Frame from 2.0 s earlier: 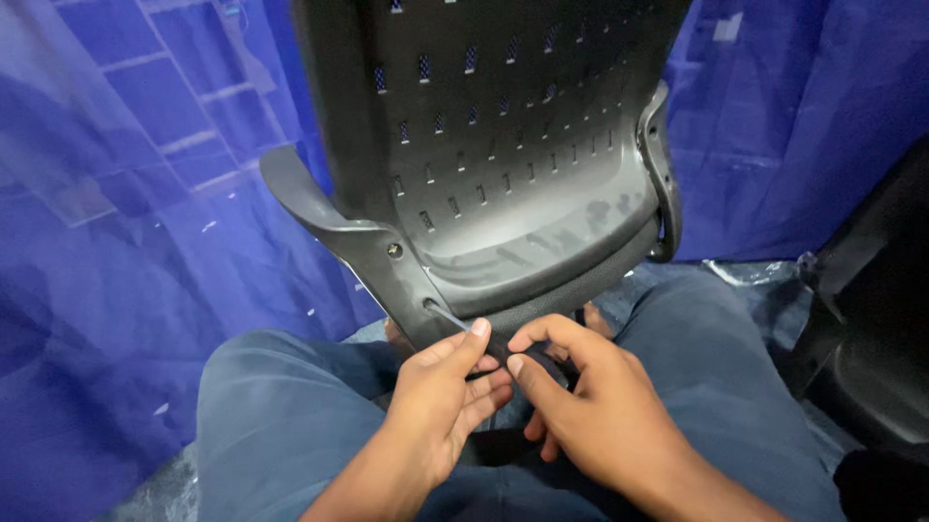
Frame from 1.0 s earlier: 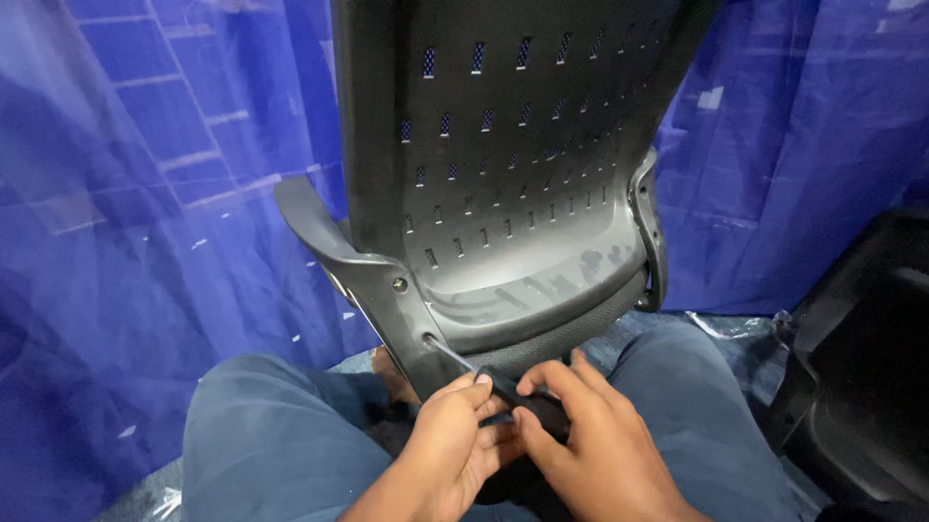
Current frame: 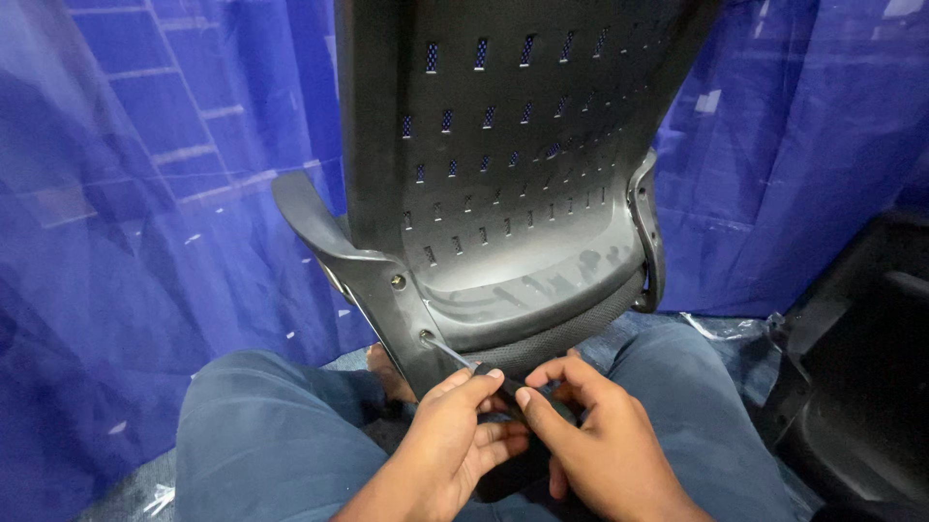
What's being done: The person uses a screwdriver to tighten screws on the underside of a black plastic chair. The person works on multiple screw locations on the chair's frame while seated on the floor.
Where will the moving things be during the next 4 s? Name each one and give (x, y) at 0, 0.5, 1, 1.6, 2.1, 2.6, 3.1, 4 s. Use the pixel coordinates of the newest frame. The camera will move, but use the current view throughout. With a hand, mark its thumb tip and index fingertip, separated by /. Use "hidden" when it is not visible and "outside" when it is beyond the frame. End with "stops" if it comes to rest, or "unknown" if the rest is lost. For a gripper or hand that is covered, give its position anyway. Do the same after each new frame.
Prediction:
black-handled screwdriver: (502, 383) (503, 381) (501, 380) (500, 380) (500, 381) (498, 382) (478, 381) (480, 400)
left hand: (497, 373)/(503, 376) (496, 368)/(491, 364) (496, 370)/(492, 366) (498, 372)/(504, 380) (496, 372)/(506, 381) (492, 371)/(496, 381) (454, 366)/(476, 368) (486, 372)/(487, 391)
right hand: (520, 392)/(527, 386) (523, 389)/(530, 387) (526, 391)/(530, 387) (521, 393)/(527, 383) (523, 397)/(526, 384) (517, 415)/(528, 389) (495, 434)/(493, 386) (502, 467)/(488, 431)

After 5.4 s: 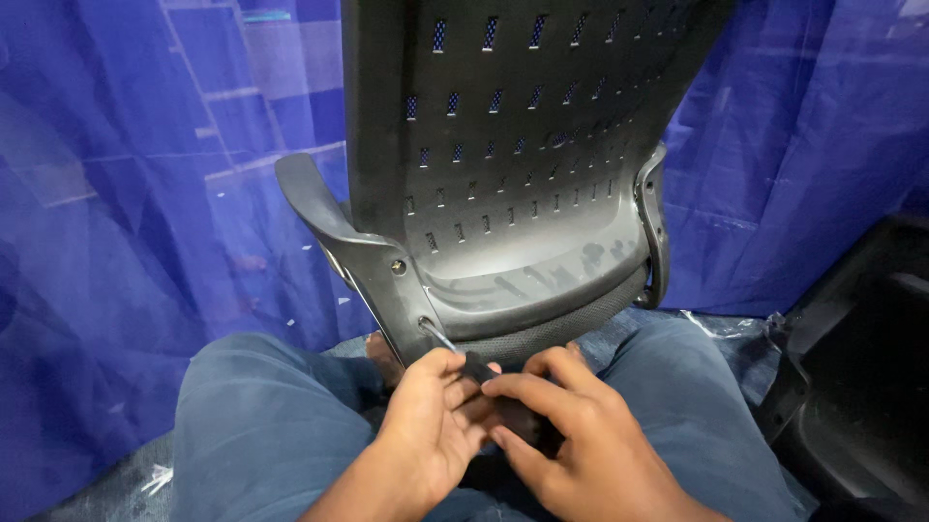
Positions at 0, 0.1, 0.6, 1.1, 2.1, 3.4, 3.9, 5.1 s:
left hand: (457, 354)/(487, 365) (465, 354)/(479, 372) (471, 350)/(505, 369) (460, 360)/(494, 367) (467, 356)/(491, 369) (467, 344)/(490, 353) (459, 332)/(489, 361) (458, 359)/(479, 360)
right hand: (503, 442)/(496, 384) (507, 437)/(490, 384) (505, 437)/(499, 391) (500, 433)/(505, 371) (492, 451)/(499, 370) (512, 427)/(503, 358) (536, 402)/(503, 382) (515, 444)/(477, 416)

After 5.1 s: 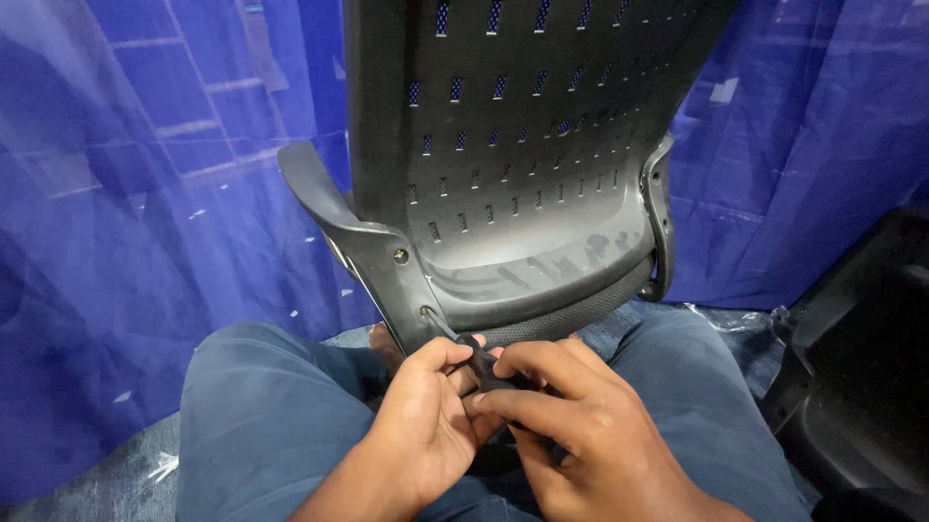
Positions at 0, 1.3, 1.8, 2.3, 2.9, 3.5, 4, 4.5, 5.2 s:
black-handled screwdriver: (480, 360) (480, 362) (477, 372) (473, 358) (472, 364) (460, 378) stops
left hand: (462, 348)/(483, 349) (463, 337)/(480, 349) (472, 347)/(478, 368) (447, 344)/(478, 357) (457, 350)/(469, 359) (455, 355)/(471, 365) (456, 353)/(473, 367) (450, 350)/(474, 366) (444, 349)/(465, 363)
right hand: (519, 433)/(481, 404) (529, 435)/(492, 415) (500, 458)/(478, 413) (522, 451)/(475, 410) (523, 446)/(475, 426) (477, 478)/(473, 407) (474, 467)/(479, 402) (473, 475)/(473, 405) (475, 477)/(477, 412)

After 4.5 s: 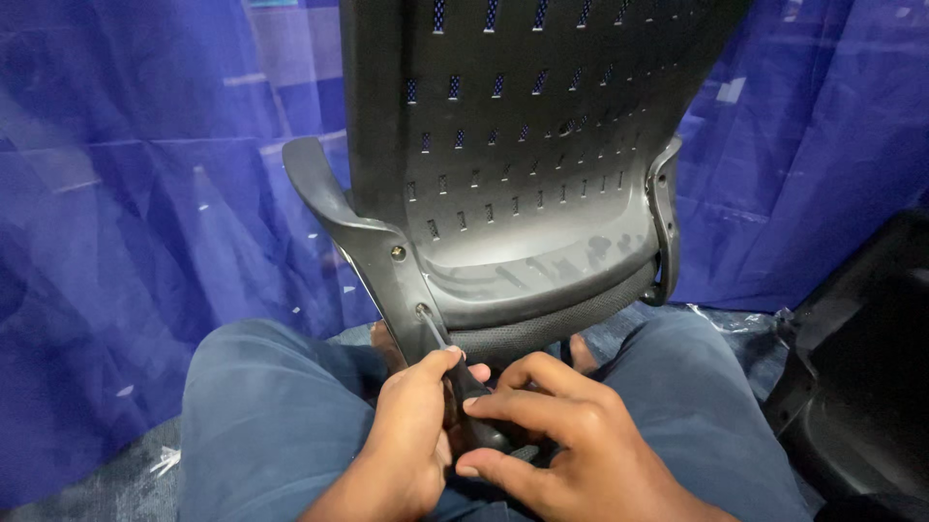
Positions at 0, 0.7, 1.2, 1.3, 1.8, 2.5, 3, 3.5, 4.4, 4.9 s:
right hand: (471, 475)/(472, 405) (473, 477)/(477, 412) (471, 468)/(483, 404) (473, 469)/(482, 404) (482, 480)/(480, 426) (489, 445)/(479, 407) (482, 442)/(485, 382) (504, 430)/(499, 364) (511, 440)/(485, 398) (497, 447)/(476, 411)

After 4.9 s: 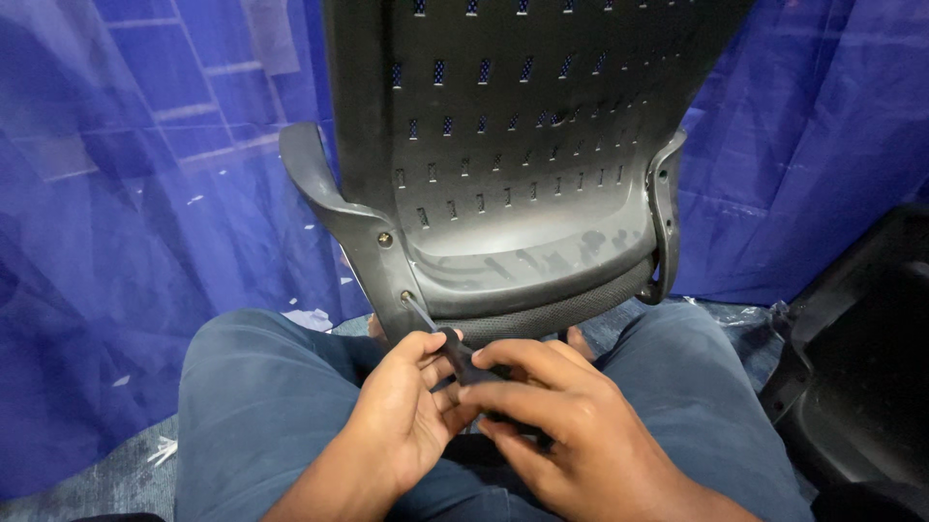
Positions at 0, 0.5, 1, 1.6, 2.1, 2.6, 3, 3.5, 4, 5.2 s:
black-handled screwdriver: (459, 354) (464, 359) (452, 361) (463, 356) (460, 356) (459, 355) (455, 351) (457, 349) (454, 335) (475, 350)
left hand: (434, 338)/(459, 346) (448, 331)/(463, 349) (437, 331)/(467, 344) (447, 329)/(470, 345) (441, 335)/(474, 348) (436, 330)/(453, 337) (440, 322)/(459, 332) (434, 319)/(453, 331) (376, 313)/(383, 316) (400, 278)/(405, 290)
right hand: (492, 436)/(471, 399) (510, 428)/(462, 405) (484, 454)/(471, 395) (525, 427)/(466, 402) (485, 437)/(478, 388) (486, 432)/(474, 388) (494, 440)/(466, 392) (515, 422)/(466, 401) (493, 406)/(441, 376) (489, 383)/(493, 333)

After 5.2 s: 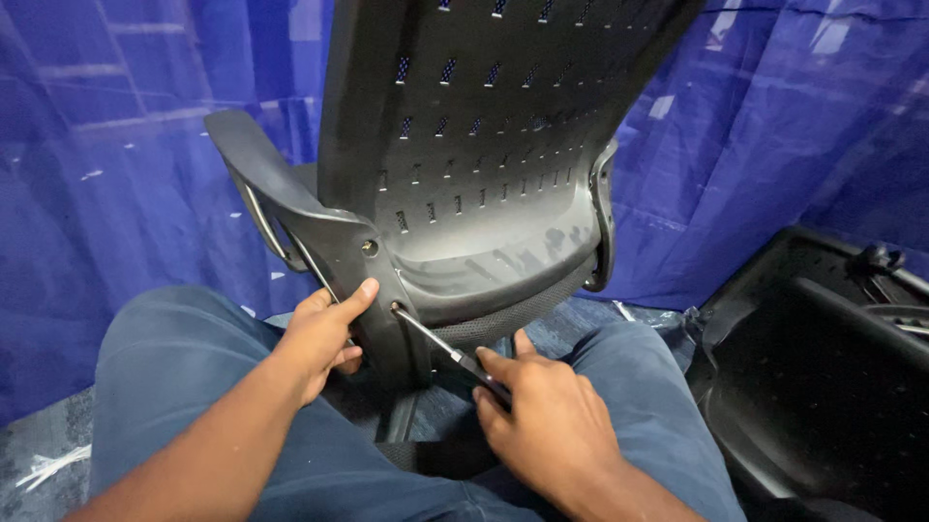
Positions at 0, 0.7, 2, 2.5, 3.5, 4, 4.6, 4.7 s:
left hand: (371, 283)/(372, 295) (391, 314)/(360, 297) (429, 339)/(442, 351) (402, 338)/(404, 320) (367, 307)/(336, 293) (372, 298)/(363, 291) (394, 314)/(368, 294) (394, 314)/(366, 295)
right hand: (482, 395)/(480, 343) (471, 407)/(477, 354) (480, 389)/(476, 354) (483, 367)/(472, 368) (479, 365)/(467, 357) (467, 417)/(480, 345) (465, 400)/(472, 341) (463, 394)/(475, 341)

